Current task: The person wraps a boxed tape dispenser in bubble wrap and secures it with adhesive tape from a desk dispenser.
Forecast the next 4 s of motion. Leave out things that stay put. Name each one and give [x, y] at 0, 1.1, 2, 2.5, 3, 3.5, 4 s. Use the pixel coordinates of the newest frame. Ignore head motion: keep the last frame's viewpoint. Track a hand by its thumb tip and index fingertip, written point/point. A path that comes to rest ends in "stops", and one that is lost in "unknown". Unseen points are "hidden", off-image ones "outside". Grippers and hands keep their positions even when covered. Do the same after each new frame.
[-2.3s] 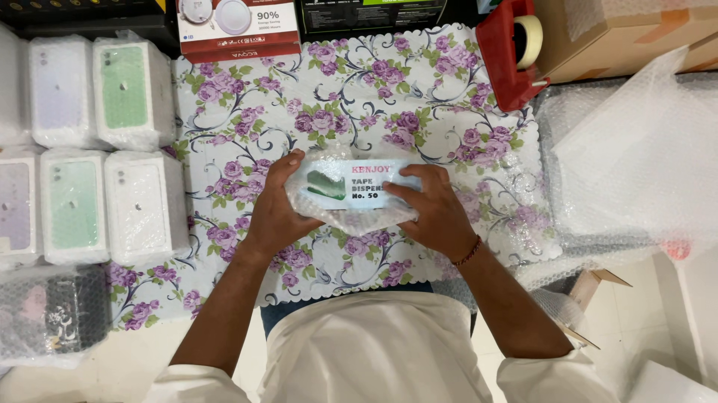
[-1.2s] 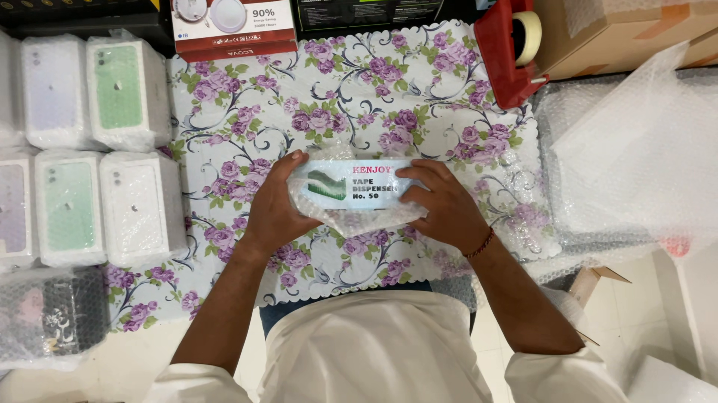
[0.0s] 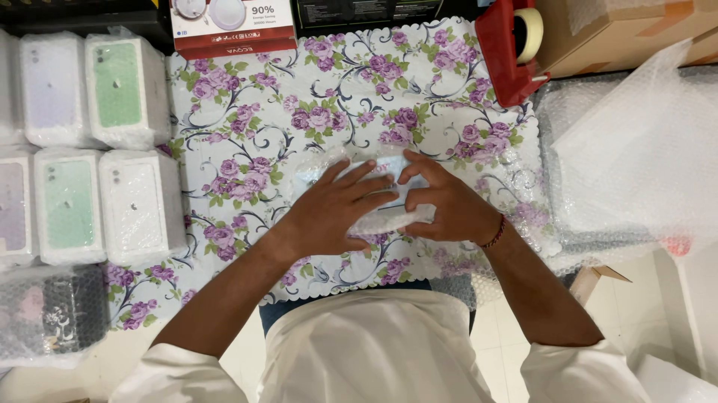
clear bubble wrap sheet: [357, 190] [363, 190] [369, 188] [371, 184] stops
left hand: [366, 250]/[395, 195] [367, 208]/[404, 201] [368, 214]/[404, 187] [366, 207]/[410, 190] [376, 225]/[399, 187] [338, 236]/[326, 157] [315, 211]/[330, 193]
right hand: [404, 225]/[412, 212] [419, 218]/[427, 210] [439, 213]/[439, 175] [430, 210]/[425, 189] [420, 207]/[420, 193] [437, 197]/[417, 191] [453, 196]/[418, 192]

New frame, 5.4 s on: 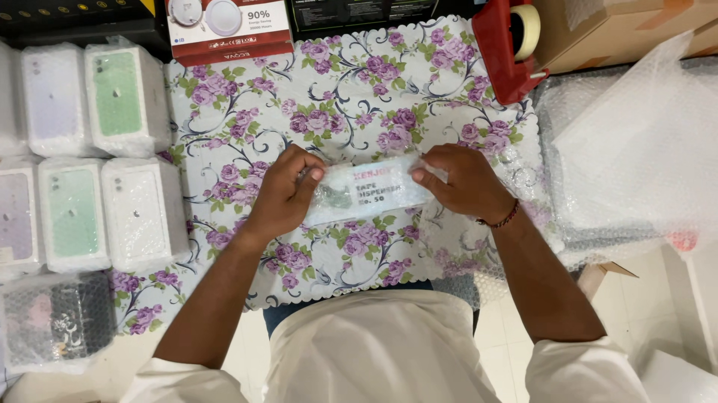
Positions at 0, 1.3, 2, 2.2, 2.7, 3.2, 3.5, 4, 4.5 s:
left hand: [317, 169]/[325, 170] [311, 162]/[307, 155] [306, 159]/[300, 159] [306, 155]/[300, 158] [406, 198]/[405, 193] [406, 186]/[398, 183] [405, 187]/[399, 183] [408, 188]/[405, 185] [406, 198]/[397, 183]
right hand: [415, 173]/[419, 177] [411, 160]/[410, 160] [407, 195]/[435, 180] [405, 192]/[414, 190] [398, 213]/[414, 182] [404, 212]/[405, 190] [422, 189]/[414, 188] [401, 192]/[411, 177] [404, 190]/[401, 179]

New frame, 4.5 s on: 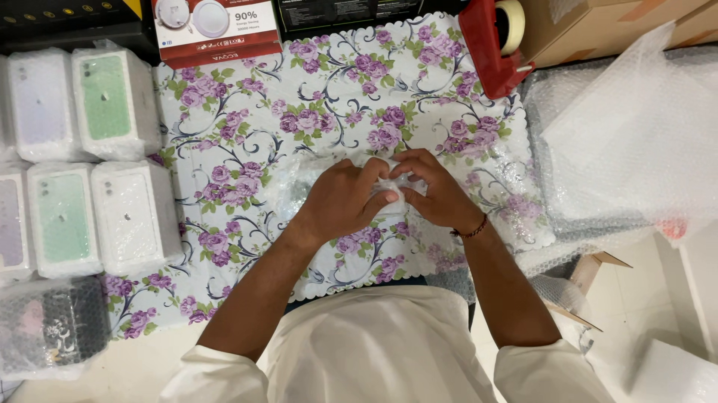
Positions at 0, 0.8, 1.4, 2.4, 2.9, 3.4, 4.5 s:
Kenjoy tape dispenser box: [346, 189] [339, 189] [341, 191] [341, 198] [344, 201] [344, 196] [329, 163]
clear bubble wrap sheet: [343, 187] [338, 187] [340, 187] [340, 195] [344, 198] [343, 192] [326, 151]
left hand: [395, 193]/[386, 178] [371, 218]/[382, 185] [380, 186]/[376, 177] [306, 206]/[305, 204] [296, 200]/[307, 196] [281, 180]/[295, 177] [296, 184]/[293, 185]
right hand: [395, 185]/[391, 175] [376, 216]/[377, 187] [386, 189]/[385, 183] [392, 173]/[390, 164] [394, 170]/[389, 166] [399, 169]/[386, 163] [373, 187]/[382, 184]

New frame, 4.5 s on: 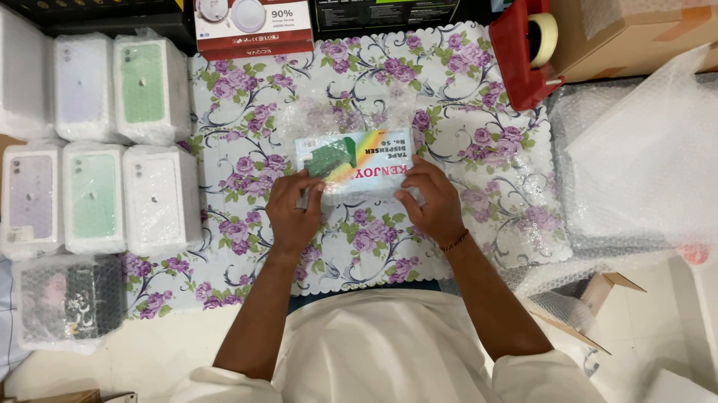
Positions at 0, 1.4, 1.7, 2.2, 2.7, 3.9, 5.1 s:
Kenjoy tape dispenser box: [355, 162] [354, 161] [355, 160] [352, 148] [349, 153] stops
clear bubble wrap sheet: [352, 151] [353, 151] [354, 149] [353, 137] [353, 142] stops
left hand: [320, 181]/[317, 182] [311, 178]/[313, 180] [368, 199]/[360, 198] [374, 179]/[350, 179] [375, 178]/[343, 172] [379, 178]/[337, 164] [382, 179]/[330, 162]
right hand: [395, 190]/[404, 187] [389, 176]/[393, 179] [390, 176]/[394, 177] [377, 177]/[379, 176] [567, 73]/[566, 79] [553, 81]/[548, 98] [495, 120]/[496, 114]

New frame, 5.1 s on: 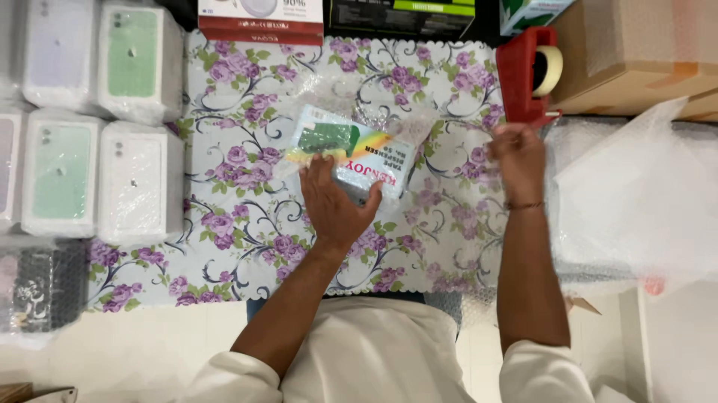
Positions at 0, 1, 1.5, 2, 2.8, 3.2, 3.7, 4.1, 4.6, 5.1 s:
left hand: [380, 182]/[331, 159] [377, 181]/[334, 159] [314, 178]/[298, 169] [299, 155]/[290, 159] [299, 151]/[293, 148] stops
right hand: [495, 136]/[497, 131] [371, 177]/[389, 165] [380, 172]/[395, 170] [499, 120]/[495, 132] [550, 95]/[550, 106] [552, 96]/[549, 101] [564, 92]/[556, 101] [555, 103]/[562, 103] [557, 102]/[548, 119] [550, 110]/[544, 117]

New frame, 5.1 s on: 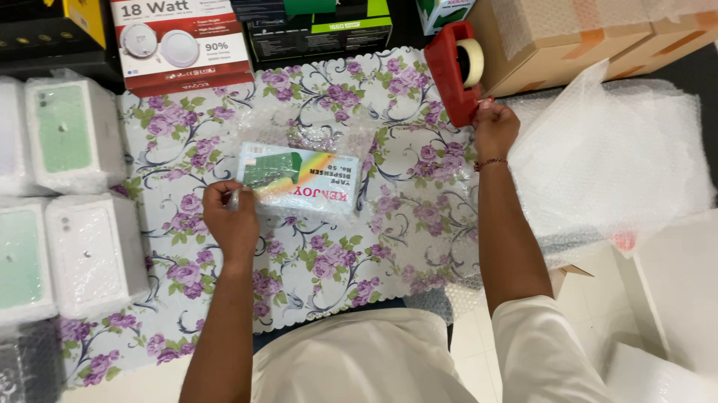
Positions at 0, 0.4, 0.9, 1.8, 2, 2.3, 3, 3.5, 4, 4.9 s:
Kenjoy tape dispenser box: [298, 178] [299, 178] [301, 179] [297, 176] [297, 178] [295, 181] [298, 219] [297, 225] [301, 216] [314, 207]
clear bubble wrap sheet: [303, 167] [303, 167] [303, 168] [298, 165] [299, 166] [298, 167] [309, 204] [314, 218] [313, 216] [320, 218]
left hand: [245, 191]/[240, 190] [246, 191]/[240, 188] [249, 191]/[244, 189] [249, 189]/[245, 187] [247, 189]/[241, 183] [250, 192]/[235, 176] [253, 212]/[250, 163] [329, 259]/[298, 220] [315, 276]/[306, 256] [279, 249]/[254, 210]
right hand: [484, 98]/[481, 106] [490, 98]/[483, 106] [365, 146]/[366, 140] [265, 188]/[267, 182] [263, 184]/[275, 159] [290, 160]/[301, 160] [354, 221]/[370, 201] [375, 218]/[378, 205] [352, 192]/[354, 181] [388, 197]/[382, 197]

